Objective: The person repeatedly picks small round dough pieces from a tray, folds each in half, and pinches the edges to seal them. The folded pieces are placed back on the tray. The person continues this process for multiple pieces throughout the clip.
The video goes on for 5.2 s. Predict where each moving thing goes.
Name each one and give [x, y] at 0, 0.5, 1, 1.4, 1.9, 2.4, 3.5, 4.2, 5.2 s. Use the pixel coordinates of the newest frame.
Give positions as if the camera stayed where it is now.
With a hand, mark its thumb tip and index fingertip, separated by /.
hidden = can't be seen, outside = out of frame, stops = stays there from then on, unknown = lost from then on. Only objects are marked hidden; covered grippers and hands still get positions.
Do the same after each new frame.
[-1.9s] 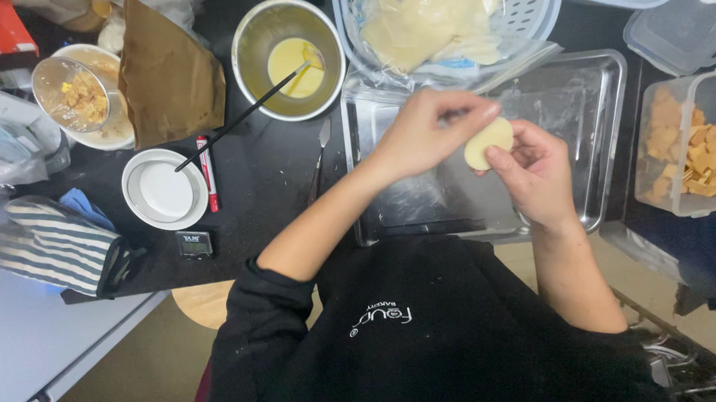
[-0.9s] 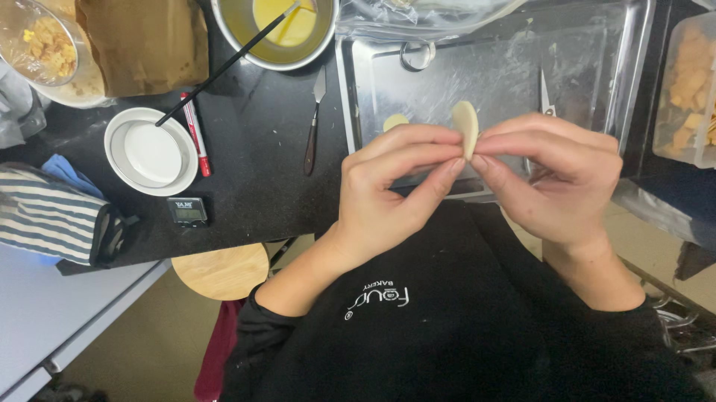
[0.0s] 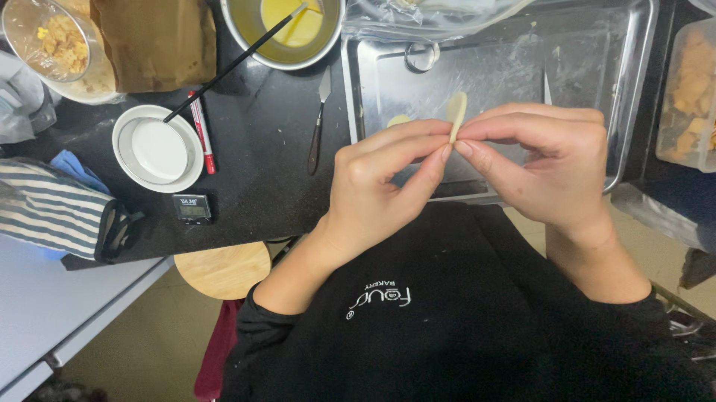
stack of round dough wrappers: [456, 116] [459, 121] [455, 120] [455, 119] [444, 113] [451, 115] [442, 128] stops
left hand: [445, 152]/[449, 137] [445, 153]/[453, 137] [444, 157]/[449, 141] [447, 151]/[452, 133] [437, 129]/[438, 118] [444, 153]/[449, 137] [448, 163]/[451, 151] [450, 165]/[452, 152] [448, 151]/[445, 143]
right hand: [467, 142]/[469, 132] [465, 146]/[465, 131] [463, 147]/[464, 132] [459, 152]/[464, 129] [446, 138]/[456, 130] [473, 140]/[474, 130] [465, 152]/[463, 134] [463, 152]/[459, 134] [460, 133]/[465, 127]

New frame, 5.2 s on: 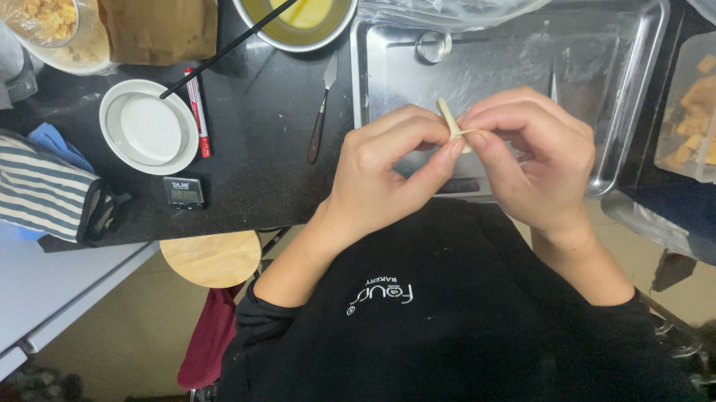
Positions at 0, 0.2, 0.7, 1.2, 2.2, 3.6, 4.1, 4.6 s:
stack of round dough wrappers: [450, 119] [452, 135] [450, 122] [446, 126] [453, 131] [451, 136] stops
thin round dough wrapper: hidden [488, 97] [441, 100] stops
left hand: [457, 148]/[455, 139] [441, 146]/[438, 148] [446, 142]/[444, 139] [449, 160]/[449, 153] [452, 164]/[451, 157] [453, 172]/[450, 165] stops
right hand: [470, 130]/[475, 124] [509, 81]/[509, 79] [466, 149]/[471, 133] [467, 148]/[465, 133] [472, 150]/[470, 138] [468, 161]/[466, 142] [474, 168]/[468, 147] [473, 165]/[467, 144]

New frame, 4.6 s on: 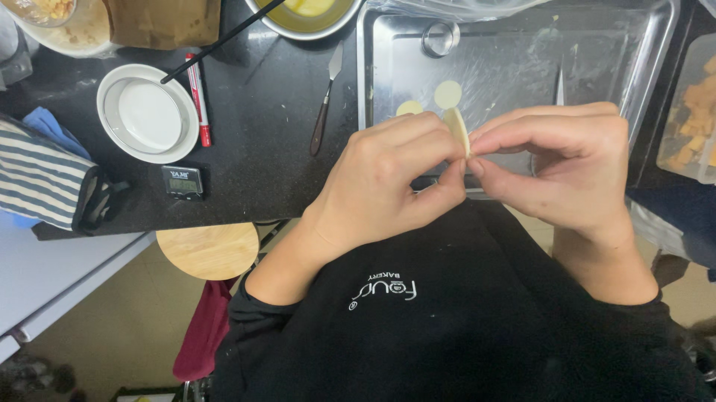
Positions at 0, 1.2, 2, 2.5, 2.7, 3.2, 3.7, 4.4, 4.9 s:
stack of round dough wrappers: [458, 132] [456, 116] [460, 119] [446, 131] [448, 127] [451, 130] [446, 128] [440, 133] [380, 142]
thin round dough wrapper: hidden hidden hidden hidden [465, 126] [470, 134] [473, 125] [459, 101] [444, 100]
left hand: [460, 169]/[453, 160] [460, 150]/[459, 137] [451, 142]/[453, 129] [457, 155]/[454, 148] [451, 157]/[447, 150] [439, 149]/[445, 139] [450, 146]/[448, 138] [429, 147]/[428, 142] [391, 117]/[399, 110]
right hand: [479, 161]/[473, 139] [459, 130]/[468, 114] [444, 143]/[457, 101] [463, 127]/[460, 115] [485, 99]/[468, 109] [437, 139]/[440, 104] [456, 121]/[445, 110] [475, 80]/[453, 90] [464, 85]/[439, 87]

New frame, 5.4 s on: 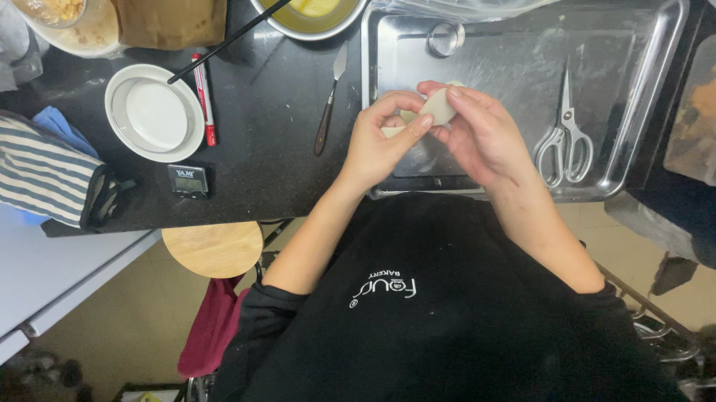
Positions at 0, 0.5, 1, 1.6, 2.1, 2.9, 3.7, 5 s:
stack of round dough wrappers: [392, 131] [385, 126] [389, 113] [388, 123] [395, 122] [436, 115] [443, 130] [447, 131]
thin round dough wrapper: [437, 107] [428, 99] [452, 95] [467, 92] [480, 90] stops
left hand: [430, 121]/[428, 112] [415, 110]/[417, 111] [411, 101]/[406, 90] [407, 114]/[406, 106] [399, 113]/[412, 100] [436, 138]/[441, 125] [445, 152]/[452, 144] [453, 162]/[458, 149]
right hand: [456, 91]/[428, 90] [440, 100]/[429, 90] [449, 89]/[452, 82] [441, 128]/[470, 73] [480, 104]/[505, 59] [454, 129]/[454, 118] [461, 146]/[457, 135] [466, 152]/[466, 140]

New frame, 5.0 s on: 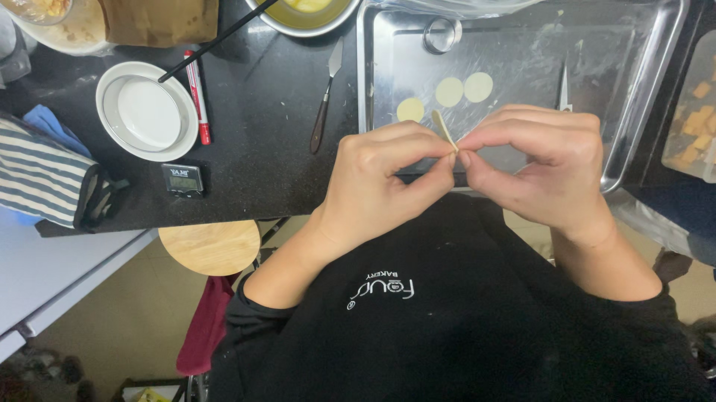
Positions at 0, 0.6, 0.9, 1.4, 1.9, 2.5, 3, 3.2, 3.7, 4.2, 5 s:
stack of round dough wrappers: [444, 130] [447, 132] [454, 136] [460, 136] [475, 133] [443, 118] [445, 124] [444, 125] [448, 124] [442, 123] [441, 125]
left hand: [451, 161]/[455, 149] [449, 165]/[455, 151] [450, 171]/[457, 157] [458, 176]/[457, 157] [458, 172]/[459, 156] [447, 153]/[453, 139] [455, 158]/[460, 148] stops
right hand: [464, 151]/[463, 139] [467, 154]/[466, 142] [473, 157]/[470, 146] [472, 162]/[471, 149] [474, 137]/[477, 98] [465, 144]/[470, 130] [471, 149]/[470, 134] [469, 149]/[468, 135] [472, 149]/[471, 135] [468, 143]/[466, 131] [467, 145]/[465, 133]

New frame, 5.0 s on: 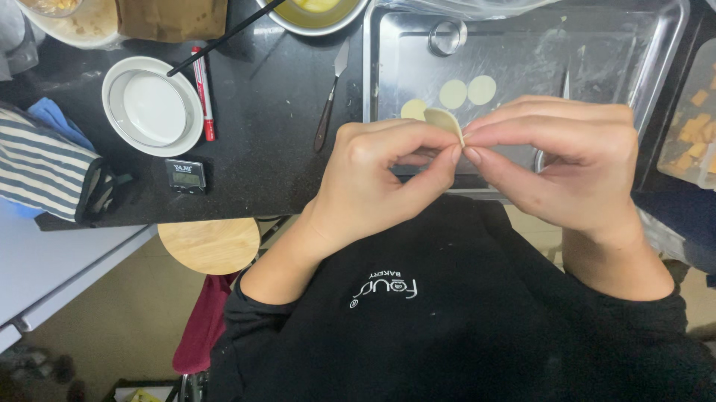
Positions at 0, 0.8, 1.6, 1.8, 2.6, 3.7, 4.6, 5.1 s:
stack of round dough wrappers: [445, 124] [444, 123] [445, 130] [450, 132] [447, 129] [460, 112] [444, 104] [427, 97]
thin round dough wrapper: hidden hidden hidden hidden hidden hidden [470, 106] [464, 87]
left hand: [456, 156]/[459, 145] [455, 155]/[452, 145] [454, 164]/[456, 151] [457, 166]/[460, 152] [455, 165]/[460, 153] [458, 142]/[462, 109] [447, 111]/[451, 103] [423, 98]/[428, 89]
right hand: [471, 145]/[470, 132] [467, 144]/[466, 126] [465, 151]/[464, 133] [477, 152]/[475, 137] [473, 153]/[473, 135] [454, 130]/[465, 119] [477, 107]/[483, 107] [472, 85]/[466, 81]

